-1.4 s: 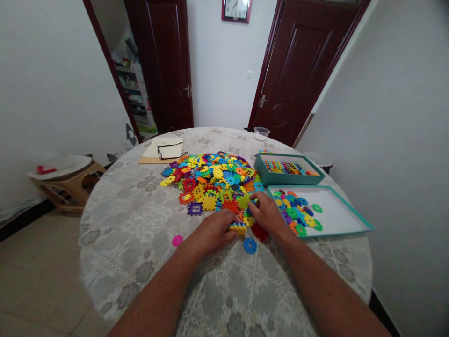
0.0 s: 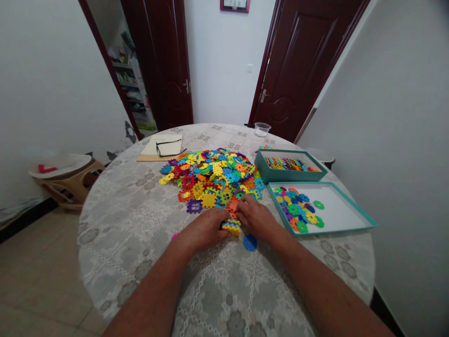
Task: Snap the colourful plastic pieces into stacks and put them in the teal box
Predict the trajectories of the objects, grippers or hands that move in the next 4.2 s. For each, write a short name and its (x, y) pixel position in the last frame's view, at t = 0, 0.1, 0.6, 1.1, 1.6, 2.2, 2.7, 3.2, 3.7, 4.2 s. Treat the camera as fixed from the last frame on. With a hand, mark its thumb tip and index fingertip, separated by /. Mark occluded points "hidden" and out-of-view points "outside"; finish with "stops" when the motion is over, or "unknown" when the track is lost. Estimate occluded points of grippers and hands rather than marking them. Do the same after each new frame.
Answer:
stack of yellow, blue and orange pieces: (232, 227) (232, 226) (233, 226) (232, 221) (231, 221) (297, 159) hidden hidden hidden hidden
left hand: (226, 233)/(232, 227) (227, 233)/(232, 227) (227, 234)/(231, 226) (225, 232)/(234, 213) (228, 229)/(236, 214) (227, 223)/(233, 212) (227, 218)/(230, 213) (217, 208)/(217, 201) (227, 220)/(225, 219) (231, 224)/(228, 219)
right hand: (238, 213)/(237, 213) (241, 210)/(239, 211) (241, 212)/(237, 203) (244, 216)/(239, 219) (237, 233)/(227, 215) (300, 162)/(296, 154) (299, 174)/(290, 165) (245, 213)/(241, 207) (252, 212)/(248, 212) (256, 210)/(251, 208)

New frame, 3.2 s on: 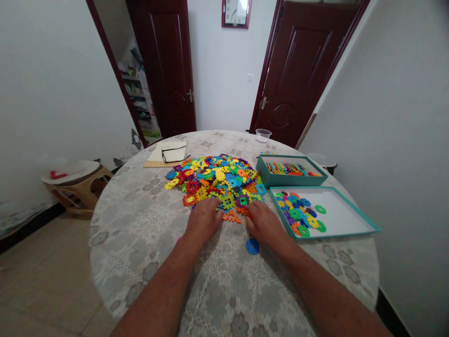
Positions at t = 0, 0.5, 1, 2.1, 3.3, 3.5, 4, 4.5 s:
small stack of orange pieces: (232, 217) (232, 217) (236, 221) (238, 225) (238, 225) (238, 226) (238, 222) (237, 218)
left hand: (220, 212)/(220, 205) (230, 223)/(228, 223) (233, 228)/(230, 223) (232, 230)/(231, 227) (238, 229)/(238, 226) (238, 230)/(239, 226) (235, 227)/(233, 227) (235, 220)/(234, 222)
right hand: (247, 217)/(243, 211) (254, 216)/(250, 216) (258, 214)/(253, 212) (251, 216)/(248, 210) (243, 223)/(240, 223) (242, 224)/(236, 212) (249, 211)/(244, 207) (281, 187)/(282, 173)

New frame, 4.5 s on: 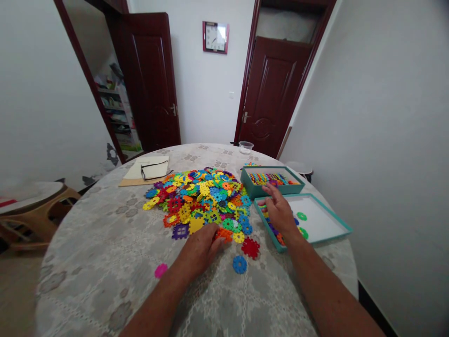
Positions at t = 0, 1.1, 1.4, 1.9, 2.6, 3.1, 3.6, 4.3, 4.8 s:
small stack of orange pieces: (224, 235) (251, 167) (253, 162) hidden hidden hidden hidden hidden hidden
dark purple piece: hidden hidden (283, 203) (285, 202) (287, 204) (275, 177) hidden hidden hidden
stack with yellow square piece: (196, 226) (196, 226) (196, 226) (196, 226) (196, 226) (196, 226) (200, 229) (217, 240) (216, 244)
left hand: (222, 238)/(220, 240) (223, 244)/(225, 245) (221, 245)/(224, 245) (217, 233)/(218, 236) (179, 219)/(184, 209) (176, 217)/(179, 208) (196, 221)/(189, 212) (214, 234)/(212, 222) (194, 221)/(196, 213)
right hand: (265, 198)/(265, 185) (253, 172)/(256, 171) (260, 158)/(261, 157) (288, 203)/(284, 200) (289, 209)/(288, 209) (275, 176)/(272, 174) (237, 238)/(233, 224) (236, 234)/(232, 222) (240, 233)/(233, 227)

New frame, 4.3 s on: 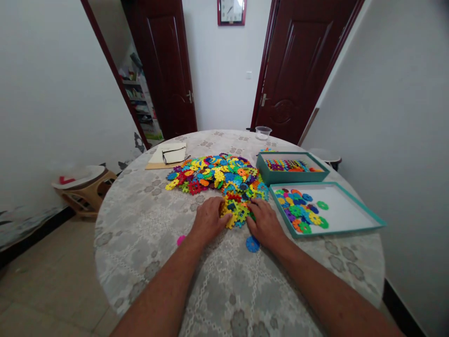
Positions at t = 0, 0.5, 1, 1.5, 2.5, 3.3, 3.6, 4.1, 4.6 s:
stack with yellow square piece: (230, 220) (229, 223) (229, 223) (230, 224) (237, 232) (240, 224) (240, 228) stops
purple square window piece: (197, 209) (197, 209) (197, 209) hidden hidden (206, 220) (209, 223) (207, 214) (205, 209)
left hand: (228, 214)/(225, 204) (210, 201)/(211, 195) (203, 200)/(206, 192) (230, 234)/(230, 213) (229, 235)/(233, 224) (205, 227)/(208, 213) (209, 232)/(209, 216) (215, 221)/(210, 210) (211, 208)/(208, 208)
right hand: (249, 216)/(246, 205) (253, 216)/(246, 210) (254, 221)/(245, 217) (248, 224)/(244, 224) (248, 223)/(244, 220) (247, 230)/(239, 213) (243, 232)/(237, 221) stops

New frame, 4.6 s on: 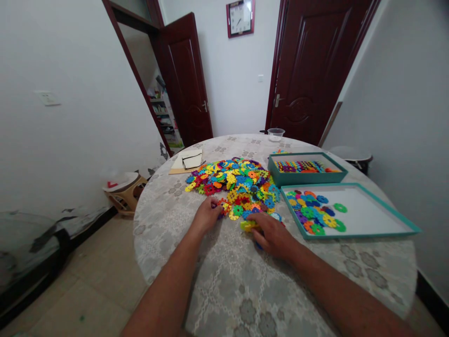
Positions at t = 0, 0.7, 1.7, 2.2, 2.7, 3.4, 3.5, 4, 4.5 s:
stack with yellow square piece: (248, 226) (246, 227) (250, 227) (250, 228) (251, 226) (253, 218) stops
purple square window piece: (218, 208) (238, 222) hidden hidden hidden hidden hidden hidden hidden
left hand: (223, 207)/(221, 207) (239, 228)/(243, 221) (230, 220)/(236, 213) (237, 222)/(240, 217) (240, 208)/(239, 197) (243, 211)/(246, 210) (242, 208)/(244, 208) (244, 214)/(252, 208) (243, 215)/(252, 208)
right hand: (255, 231)/(247, 222) (254, 231)/(246, 216) (255, 233)/(249, 224) (256, 234)/(246, 223) (258, 232)/(249, 220) (260, 227)/(251, 213) (260, 227)/(252, 213) (262, 226)/(252, 210) (260, 224)/(251, 204)

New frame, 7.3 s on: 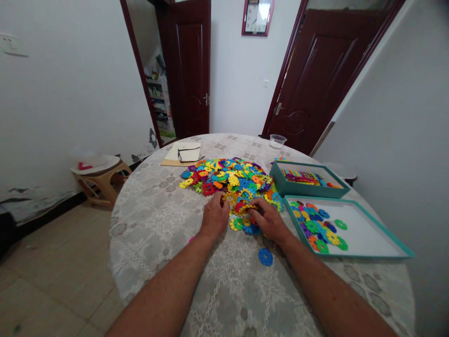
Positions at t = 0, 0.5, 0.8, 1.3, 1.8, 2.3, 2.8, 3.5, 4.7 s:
yellow toothed ring pieces: (248, 207) (247, 206) (248, 205) (243, 207) (244, 203) (235, 198) (232, 201) (232, 202) (240, 199)
left hand: (226, 202)/(227, 198) (228, 203)/(230, 198) (228, 203)/(231, 199) (236, 208)/(239, 202) (234, 210)/(241, 207) (229, 205)/(233, 199) (230, 205)/(231, 201) (230, 205)/(232, 203) (232, 203)/(234, 199)
right hand: (252, 211)/(249, 208) (253, 208)/(248, 206) (253, 205)/(250, 203) (249, 208)/(246, 205) (250, 208)/(246, 205) (248, 207)/(246, 200) (243, 213)/(248, 211) (247, 212)/(249, 213) (257, 202)/(253, 198)

